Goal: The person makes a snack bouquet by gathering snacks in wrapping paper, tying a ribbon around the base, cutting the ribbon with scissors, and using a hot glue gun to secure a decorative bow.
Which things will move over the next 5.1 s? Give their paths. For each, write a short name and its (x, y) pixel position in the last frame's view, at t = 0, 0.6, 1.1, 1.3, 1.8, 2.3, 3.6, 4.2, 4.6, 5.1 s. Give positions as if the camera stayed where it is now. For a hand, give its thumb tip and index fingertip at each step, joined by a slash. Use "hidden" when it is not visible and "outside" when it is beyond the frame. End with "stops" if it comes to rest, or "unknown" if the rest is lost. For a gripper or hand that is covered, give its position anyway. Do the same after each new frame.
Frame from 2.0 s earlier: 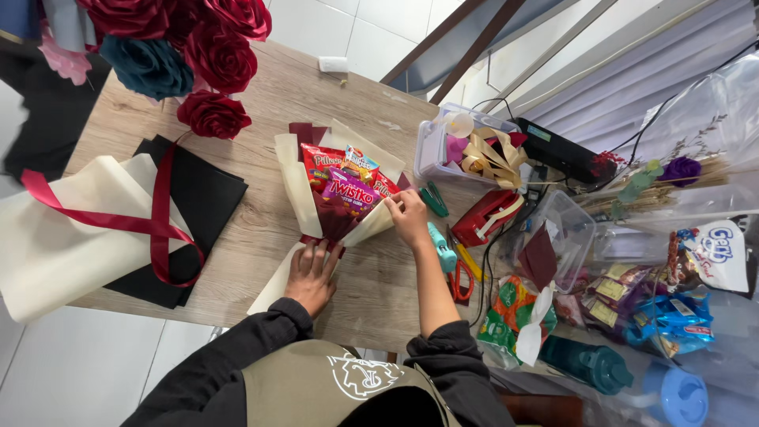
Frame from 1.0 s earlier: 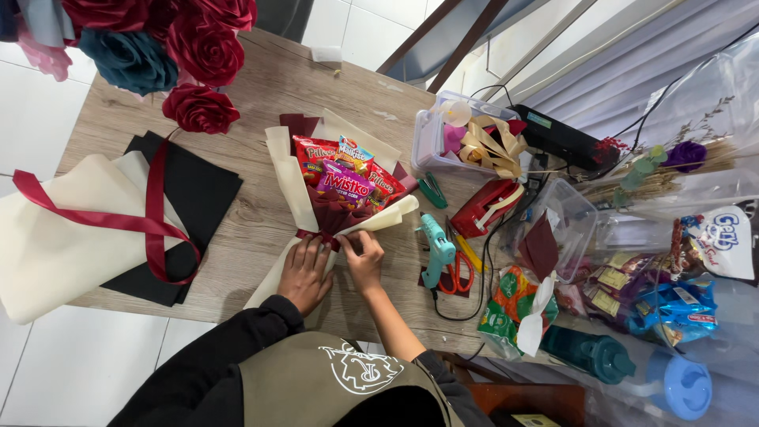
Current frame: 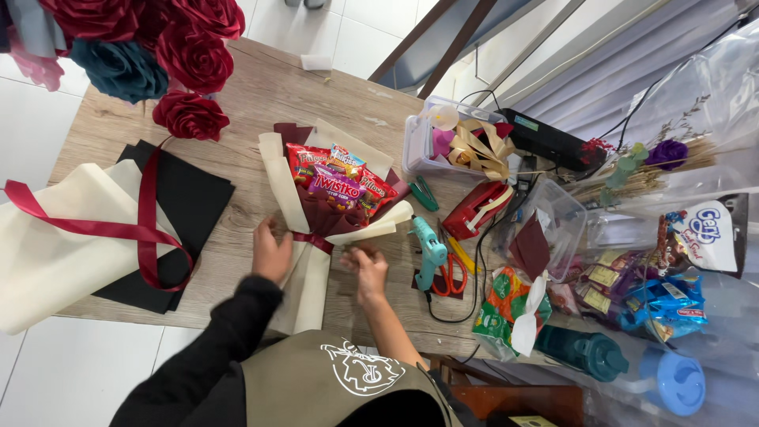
snack bouquet wrapped in cream and maroon paper: (328, 206) (329, 207) (332, 210) (332, 209) (338, 211) (342, 210) (328, 209) (340, 210) (346, 219) (329, 210)
left hand: (288, 235)/(271, 218) (293, 225)/(290, 223) (294, 231)/(293, 226) (285, 221)/(291, 212) (299, 234)/(305, 220) (308, 209)/(287, 202) (220, 164)/(263, 163) (205, 170)/(268, 159) (212, 173)/(269, 164) (221, 164)/(270, 162)
right hand: (354, 250)/(360, 245) (311, 236)/(312, 227) (306, 240)/(311, 227) (310, 239)/(308, 228) (317, 246)/(318, 223) (365, 249)/(383, 240) (425, 207)/(392, 203) (452, 199)/(418, 191) (460, 211)/(427, 200) (422, 203)/(393, 203)

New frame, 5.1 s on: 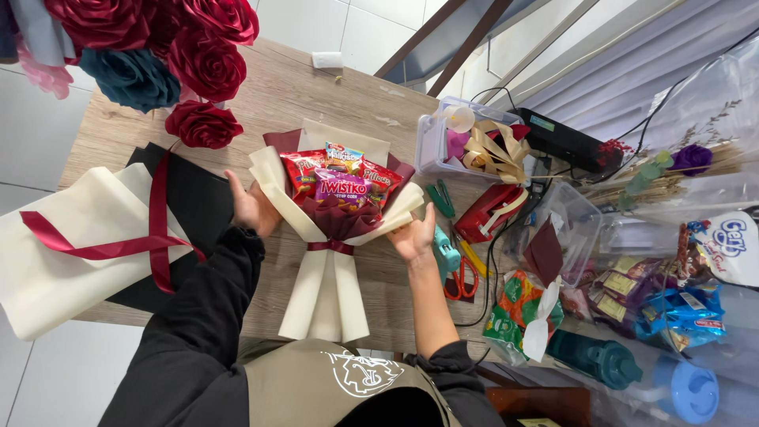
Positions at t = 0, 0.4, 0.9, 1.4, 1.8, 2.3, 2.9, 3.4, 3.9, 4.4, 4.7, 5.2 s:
left hand: (227, 164)/(277, 160) (347, 265)/(338, 244) (335, 271)/(336, 230) (352, 256)/(335, 232) (358, 239)/(343, 237) (351, 227)/(341, 235) (377, 236)/(363, 215) (372, 223)/(365, 220) (369, 216)/(363, 217) (378, 217)/(370, 207) (392, 220)/(386, 186) (383, 211)/(381, 191)
right hand: (431, 201)/(402, 200) (405, 229)/(412, 211) (389, 210)/(393, 209) (383, 199)/(386, 199) (396, 211)/(392, 202) (332, 267)/(346, 250) (369, 234)/(369, 226) (411, 220)/(428, 200) (413, 200)/(409, 198) (375, 225)/(376, 222) (378, 236)/(375, 222) (381, 233)/(390, 204)

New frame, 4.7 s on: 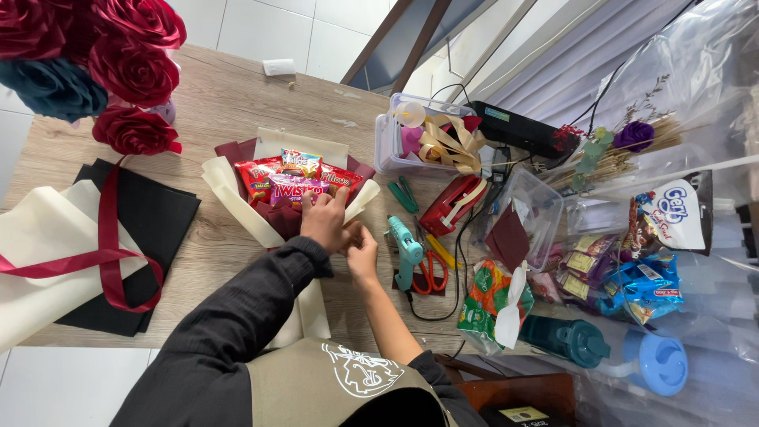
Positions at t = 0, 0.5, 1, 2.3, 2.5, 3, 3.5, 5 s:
snack bouquet wrapped in cream and maroon paper: (291, 208) (290, 210) (291, 208) (282, 210) (282, 211) (287, 211) (289, 211) (267, 216)
left hand: (356, 225)/(346, 191) (349, 216)/(345, 197) (346, 231)/(340, 195) (294, 260)/(270, 238) (297, 261)/(285, 258) (294, 236)/(295, 236) (292, 231)/(291, 235) (185, 282)/(140, 269)
right hand: (344, 241)/(339, 227) (348, 238)/(355, 208) (346, 256)/(368, 221) (341, 253)/(340, 251) (316, 255)/(309, 247) (314, 241)/(306, 237) (312, 236)/(310, 237) (229, 258)/(213, 250)

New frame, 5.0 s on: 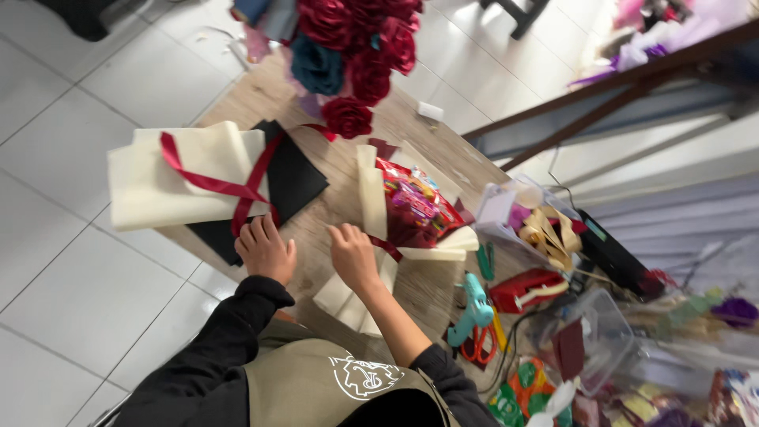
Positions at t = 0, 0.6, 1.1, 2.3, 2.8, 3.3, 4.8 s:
long dark red satin ribbon: (247, 192) (372, 230) (418, 239) (426, 252) (416, 260) (397, 260) (416, 285)
left hand: (288, 244)/(268, 216) (354, 235)/(364, 231) (396, 252)/(397, 254) (387, 273)/(433, 239) (407, 253)/(420, 236) (423, 234)/(435, 203) (408, 247)/(443, 219)
right hand: (337, 242)/(329, 230) (392, 229)/(387, 205) (551, 244)/(555, 243) (451, 238)/(447, 220) (418, 252)/(447, 215) (401, 253)/(395, 248) (453, 288)/(434, 293)

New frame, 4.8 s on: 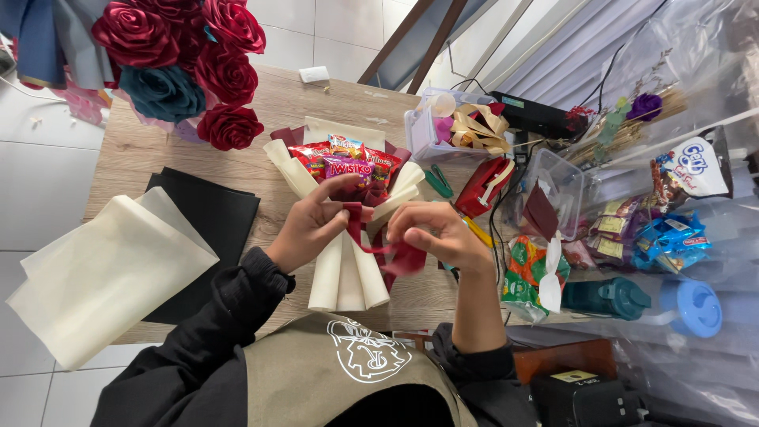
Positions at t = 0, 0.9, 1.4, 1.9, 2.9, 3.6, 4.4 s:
long dark red satin ribbon: (370, 246) (362, 239) (355, 214) (371, 224) (379, 238) (354, 232) (368, 231)
left hand: (347, 215)/(362, 172) (359, 202)/(363, 158) (345, 184)/(335, 151) (351, 228)/(372, 201) (362, 233)/(374, 208) (340, 214)/(361, 206) (344, 218)/(347, 213)
right hand: (401, 230)/(390, 243) (359, 225)/(364, 187) (370, 219)/(361, 216) (387, 209)/(378, 206) (379, 220)/(389, 209) (347, 246)/(346, 216) (370, 220)/(371, 213)

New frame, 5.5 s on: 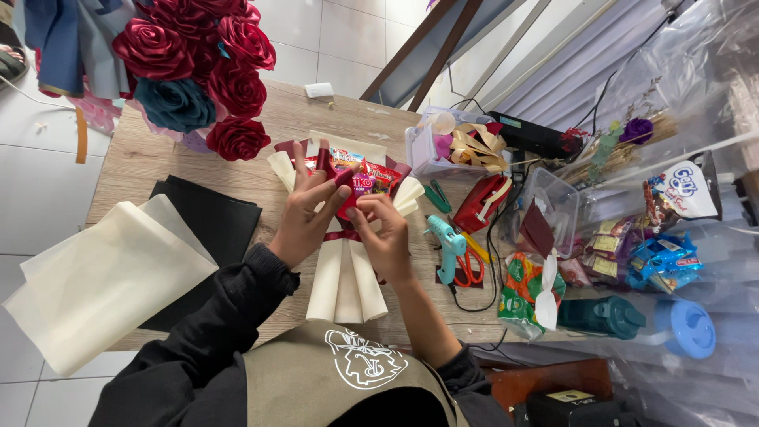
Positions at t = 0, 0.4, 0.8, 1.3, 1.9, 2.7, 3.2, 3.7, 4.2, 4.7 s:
long dark red satin ribbon: (344, 192) (335, 193) (344, 205) (357, 261) (352, 257) (335, 207) (337, 205) (340, 206) (341, 207) (345, 210)
left hand: (351, 191)/(358, 178) (362, 187)/(315, 116) (368, 203)/(285, 96) (357, 280)/(365, 188) (348, 332)/(357, 236) (346, 282)/(358, 159) (358, 274)/(355, 154) (362, 271)/(357, 155) (361, 275)/(360, 158) (362, 279)/(364, 163)
right hand: (347, 210)/(347, 214) (347, 239)/(348, 231) (378, 251)/(377, 255) (426, 223)/(425, 205) (385, 199)/(384, 193) (387, 201)/(380, 205) (382, 204)/(383, 192) (387, 204)/(381, 201) (386, 207)/(383, 202) (384, 205)/(383, 191)

